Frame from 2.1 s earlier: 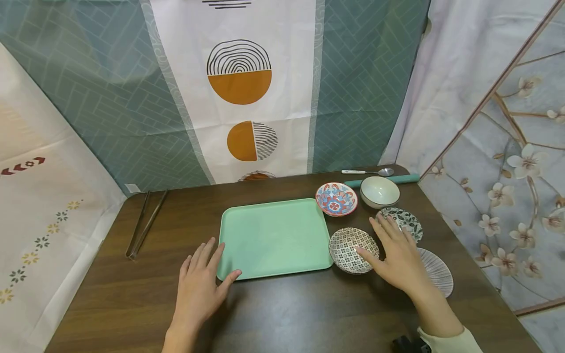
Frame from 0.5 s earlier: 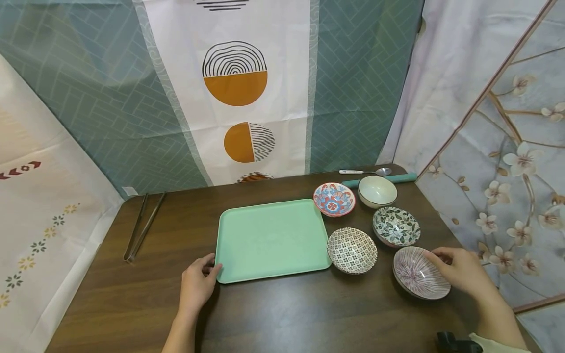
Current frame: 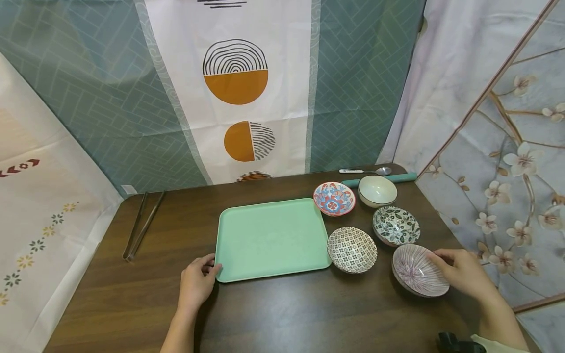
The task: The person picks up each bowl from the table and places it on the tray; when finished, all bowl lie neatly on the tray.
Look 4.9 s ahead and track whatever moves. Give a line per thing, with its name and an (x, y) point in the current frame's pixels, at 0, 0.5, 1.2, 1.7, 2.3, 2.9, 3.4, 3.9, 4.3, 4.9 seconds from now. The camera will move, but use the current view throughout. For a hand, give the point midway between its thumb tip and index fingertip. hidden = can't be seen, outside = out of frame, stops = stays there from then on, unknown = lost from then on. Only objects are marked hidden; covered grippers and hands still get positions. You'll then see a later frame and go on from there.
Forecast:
purple striped bowl: (420, 271) (410, 254) (381, 233) (360, 219) (327, 218) (300, 218) (285, 215) (268, 215) (253, 214) (237, 211)
right hand: (426, 257) (418, 241) (388, 218) (368, 206) (336, 207) (312, 211) (297, 210) (282, 213) (267, 215) (251, 211)

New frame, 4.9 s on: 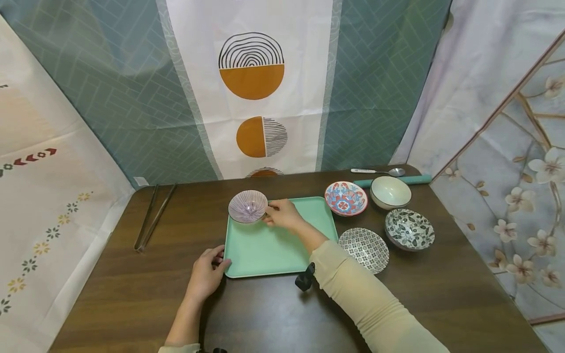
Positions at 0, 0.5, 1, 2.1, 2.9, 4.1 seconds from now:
right hand: (262, 208) (260, 209) (278, 204) (332, 194) (377, 193) (418, 215)

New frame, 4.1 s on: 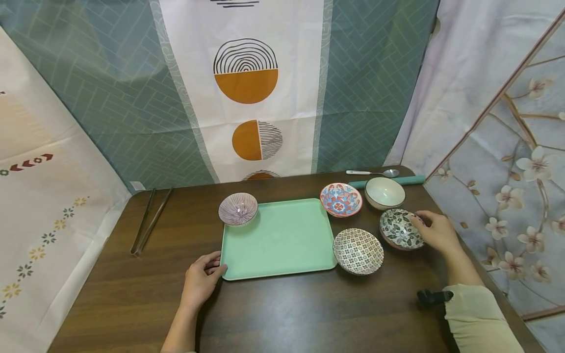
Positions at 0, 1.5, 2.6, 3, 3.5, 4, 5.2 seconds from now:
green leaf-patterned bowl: (403, 229) (387, 210) (325, 217) (308, 223) (287, 233) (267, 243) (237, 255)
right hand: (412, 214) (397, 200) (338, 208) (323, 215) (301, 224) (284, 233) (257, 237)

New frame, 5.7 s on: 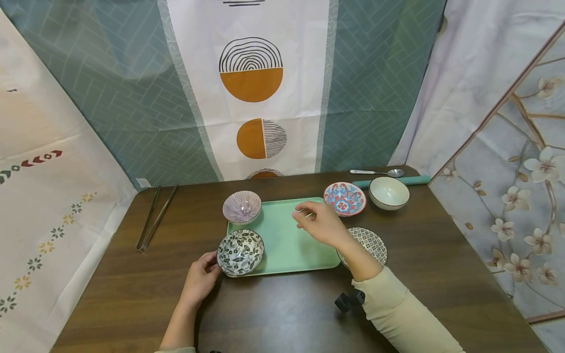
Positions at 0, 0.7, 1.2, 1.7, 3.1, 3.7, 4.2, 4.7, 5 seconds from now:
cream bowl with dark rim: (389, 193) (389, 193) (389, 193) (388, 193) (375, 185) (337, 192) (308, 205) (289, 214) (282, 220)
right hand: (290, 214) (367, 183) (397, 185) (408, 190) (391, 182) (351, 187) (320, 198) (301, 208) (295, 215)

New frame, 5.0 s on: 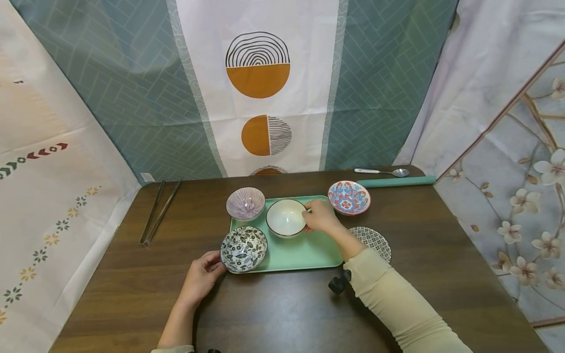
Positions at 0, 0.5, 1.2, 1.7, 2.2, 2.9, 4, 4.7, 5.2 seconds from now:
red and blue floral bowl: (349, 198) (349, 198) (349, 198) (349, 198) (349, 198) (349, 197) (344, 194) (328, 197) (322, 200)
right hand: (299, 214) (293, 217) (326, 195) (351, 190) (367, 191) (362, 198) (359, 192) (340, 193) (333, 196)

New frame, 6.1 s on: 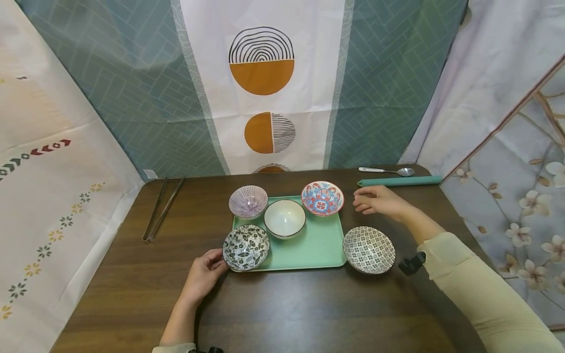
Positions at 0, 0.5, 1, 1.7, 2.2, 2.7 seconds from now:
brown lattice-patterned bowl: (369, 250) (369, 250) (369, 250) (369, 250) (364, 240) (346, 234)
right hand: (353, 196) (365, 208) (368, 230) (371, 238) (368, 231) (351, 226)

